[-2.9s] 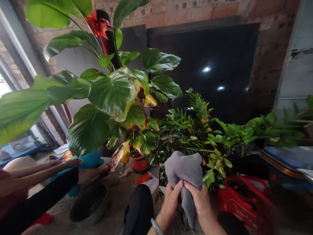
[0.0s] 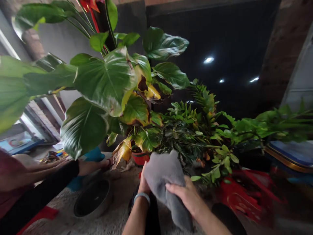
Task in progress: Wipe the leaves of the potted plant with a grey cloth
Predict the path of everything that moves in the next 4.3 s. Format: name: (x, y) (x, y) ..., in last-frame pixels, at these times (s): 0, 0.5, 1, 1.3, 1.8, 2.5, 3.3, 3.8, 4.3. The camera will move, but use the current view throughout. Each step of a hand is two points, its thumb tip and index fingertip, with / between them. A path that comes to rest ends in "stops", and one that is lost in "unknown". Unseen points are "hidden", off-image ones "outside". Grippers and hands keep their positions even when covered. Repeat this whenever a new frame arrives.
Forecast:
grey cloth: (166, 181) (168, 187) (192, 184) (209, 136) (216, 135) (183, 172) (160, 156) (165, 167) (187, 162)
left hand: (148, 159)/(156, 159) (149, 159)/(157, 160) (149, 161)/(156, 160) (150, 162)/(156, 160) (149, 162)/(155, 159) (152, 162)/(148, 158) unknown
right hand: (169, 182)/(169, 178) (172, 188)/(173, 181) (193, 178)/(192, 177) (204, 141)/(206, 140) (210, 142)/(211, 140) (180, 169)/(181, 168) (161, 167)/(162, 168) (167, 173)/(167, 171) (188, 167)/(189, 164)

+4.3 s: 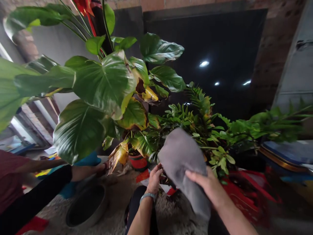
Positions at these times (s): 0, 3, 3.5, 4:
grey cloth: (184, 164) (169, 183) (170, 175) (168, 164)
left hand: (163, 169)/(163, 165) (158, 165)/(158, 169) (159, 166)/(159, 169) unknown
right hand: (186, 170)/(187, 166) (165, 180)/(165, 176) (168, 177)/(168, 173) (168, 169)/(169, 169)

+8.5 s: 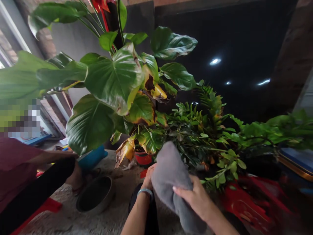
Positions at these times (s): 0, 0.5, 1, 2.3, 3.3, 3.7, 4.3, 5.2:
grey cloth: (173, 181) (173, 194) (174, 192) (207, 180) (183, 196) (172, 154) (191, 155) (204, 185)
right hand: (177, 186)/(178, 180) (179, 199)/(180, 193) (176, 196)/(179, 190) (209, 176)/(204, 172) (182, 191)/(181, 192) (173, 166)/(174, 166) (190, 162)/(189, 160) (205, 177)/(202, 177)

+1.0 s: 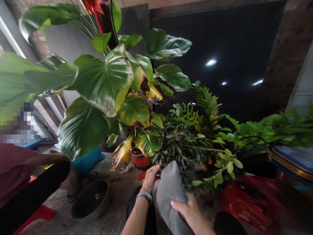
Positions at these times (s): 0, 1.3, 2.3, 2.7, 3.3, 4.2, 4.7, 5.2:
grey cloth: (171, 195) (204, 181) (181, 198) (169, 156) (188, 156) (201, 186) (193, 203) (196, 183)
left hand: (161, 165)/(160, 170) (161, 165)/(160, 168) (161, 165)/(160, 169) (162, 167)/(161, 170) (162, 166)/(160, 168) (162, 165)/(160, 169) (163, 165)/(160, 164) (169, 156)/(173, 157)
right hand: (174, 199)/(176, 192) (205, 177)/(201, 173) (179, 193)/(179, 194) (170, 168)/(171, 167) (187, 163)/(186, 161) (202, 178)/(199, 178) (193, 197)/(190, 199) (199, 178)/(197, 179)

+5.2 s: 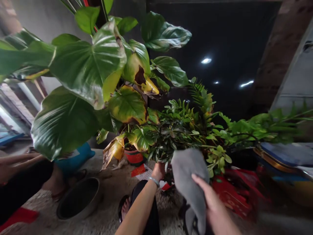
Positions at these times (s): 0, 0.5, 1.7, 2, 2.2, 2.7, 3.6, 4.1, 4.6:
grey cloth: (191, 180) (190, 147) (164, 183) (174, 152) (159, 170) (157, 156) (168, 189) (175, 191) (186, 192)
left hand: (163, 153)/(167, 154) (166, 159)/(169, 161) (148, 157)/(151, 159) (151, 159)/(153, 159) (146, 157)/(154, 157) (145, 158)/(154, 158) (150, 160)/(155, 161) (156, 162)/(156, 162) (157, 162)/(156, 161)
right hand: (194, 176)/(191, 176) (191, 148)/(192, 147) (163, 177)/(166, 175) (172, 162)/(178, 156) (159, 171)/(161, 167) (159, 165)/(161, 162) (173, 189)/(176, 182) (180, 187)/(179, 184) (189, 179)/(184, 180)

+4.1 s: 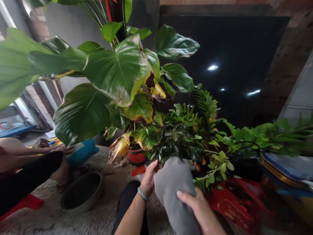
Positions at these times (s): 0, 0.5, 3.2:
grey cloth: (175, 191) (187, 192) (169, 188)
right hand: (181, 187)/(180, 185) (189, 180)/(185, 181) (166, 182)/(167, 180)

